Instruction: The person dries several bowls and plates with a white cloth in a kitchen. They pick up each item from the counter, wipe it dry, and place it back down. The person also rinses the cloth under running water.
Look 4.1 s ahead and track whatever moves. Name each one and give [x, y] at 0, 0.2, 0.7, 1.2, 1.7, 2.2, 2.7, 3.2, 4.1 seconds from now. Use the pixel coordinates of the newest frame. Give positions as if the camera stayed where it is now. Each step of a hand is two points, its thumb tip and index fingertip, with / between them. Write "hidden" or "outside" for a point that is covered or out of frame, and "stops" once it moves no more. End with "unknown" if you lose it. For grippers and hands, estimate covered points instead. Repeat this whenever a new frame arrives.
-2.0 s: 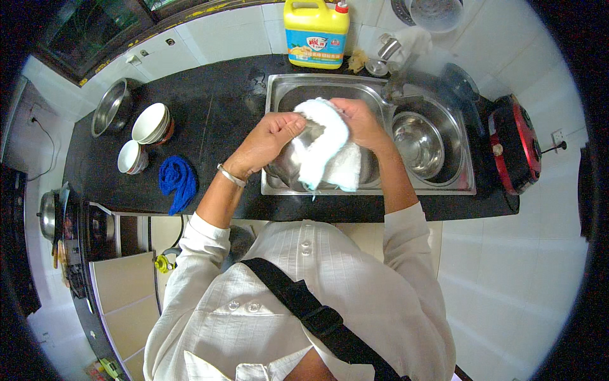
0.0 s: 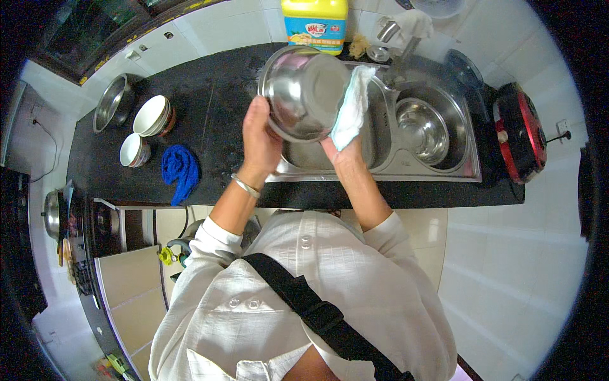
small stainless steel bowl: [304, 93] [295, 101] [318, 117] [291, 121] [323, 133] [324, 157] [311, 128] [309, 142] [156, 100]
white cloth with pale blue edge: [352, 108] [344, 106] [317, 122] [338, 137] [291, 98] [308, 132] [315, 142] [305, 126] [321, 170]
left hand: [261, 97]/[278, 98] [252, 91]/[272, 86] [264, 92]/[296, 96] [266, 125]/[281, 123] [277, 116]/[301, 111] [286, 111]/[312, 122] [277, 109]/[297, 108] [276, 112]/[290, 107] [139, 123]/[142, 114]
right hand: [345, 109]/[335, 104] [343, 113]/[335, 106] [337, 124]/[340, 106] [351, 132]/[349, 116] [294, 137]/[297, 110] [322, 141]/[312, 133] [317, 137]/[315, 122] [313, 141]/[306, 132] [329, 165]/[324, 155]

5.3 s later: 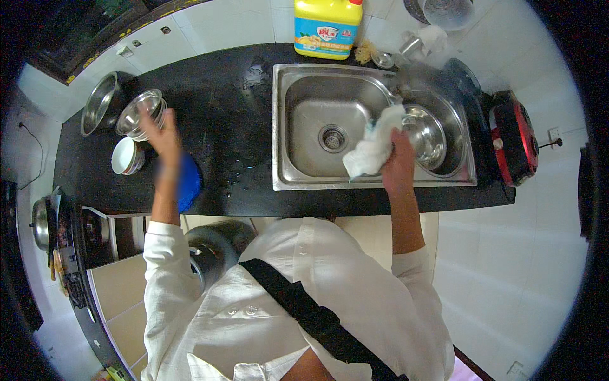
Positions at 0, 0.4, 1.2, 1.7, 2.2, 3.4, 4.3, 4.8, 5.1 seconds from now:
white cloth with pale blue edge: [374, 145] [342, 138] [350, 133] [356, 125] [352, 103] [345, 115] [351, 124] [343, 124] [348, 127]
metal faucet lever: [400, 93] [400, 93] [410, 95] stops
left hand: [172, 110]/[149, 105] [337, 143]/[335, 128] [354, 120]/[353, 105] [355, 105]/[355, 96] [347, 94]/[351, 93] [345, 98]/[353, 105] [342, 103]/[348, 113] [339, 108]/[343, 114] [344, 104]/[347, 112]
right hand: [396, 132]/[387, 123] [352, 122]/[360, 122] [408, 102]/[417, 91] [368, 106]/[360, 107] [364, 90]/[359, 86] [345, 98]/[347, 104] [345, 98]/[348, 103] [346, 97]/[347, 100] [342, 102]/[345, 106]

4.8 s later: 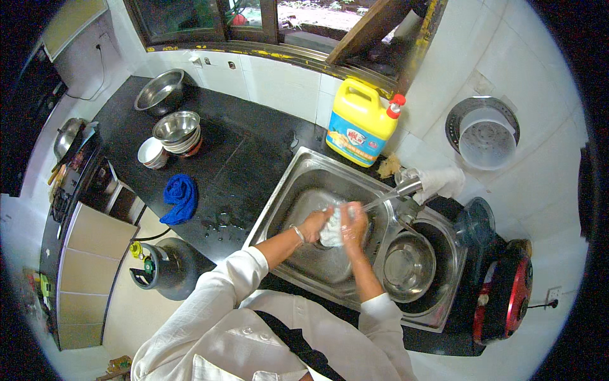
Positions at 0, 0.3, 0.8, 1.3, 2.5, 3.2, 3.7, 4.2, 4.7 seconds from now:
white cloth with pale blue edge: [332, 229] [335, 234] [340, 216] [334, 230] [337, 223] [339, 223] [343, 215] [342, 219] [333, 232]
left hand: [337, 213]/[341, 218] [342, 211]/[343, 219] [330, 234]/[330, 223] [341, 209]/[342, 218] [340, 204]/[342, 218] [342, 207]/[348, 215] [334, 212]/[340, 208] [332, 210]/[332, 204] [339, 209]/[350, 223]
right hand: [344, 206]/[346, 209] [341, 209]/[344, 213] [352, 211]/[354, 212] [340, 206]/[340, 210] [348, 203]/[348, 211] [345, 204]/[347, 209] [359, 213]/[356, 216] [357, 214]/[360, 213] [335, 238]/[337, 235]

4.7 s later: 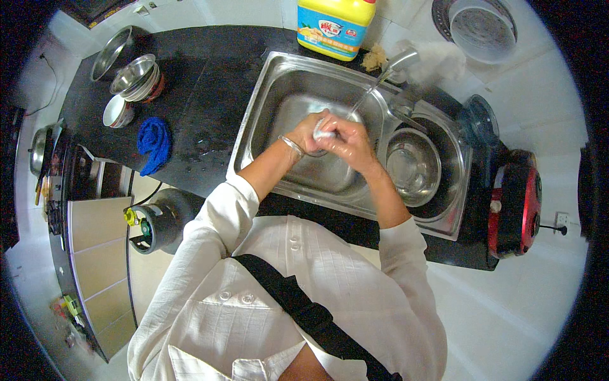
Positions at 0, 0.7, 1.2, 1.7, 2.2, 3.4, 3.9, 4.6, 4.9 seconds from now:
white cloth with pale blue edge: [323, 130] [345, 129] [330, 128] [353, 143] [328, 147] [306, 148] [294, 149] [333, 187] [355, 209]
left hand: [325, 105]/[340, 119] [354, 134]/[355, 136] [338, 134]/[337, 140] [349, 140]/[361, 151] [336, 161]/[334, 167] [315, 162]/[310, 165] [300, 157]/[294, 142] [299, 160]/[305, 137] [339, 211]/[357, 204]
right hand: [326, 134]/[327, 129] [358, 96]/[353, 99] [406, 117]/[408, 118] [385, 120]/[359, 106] [330, 103]/[323, 118] [311, 103]/[302, 119] [313, 118]/[304, 127] [326, 136]/[319, 139] [354, 210]/[363, 209]

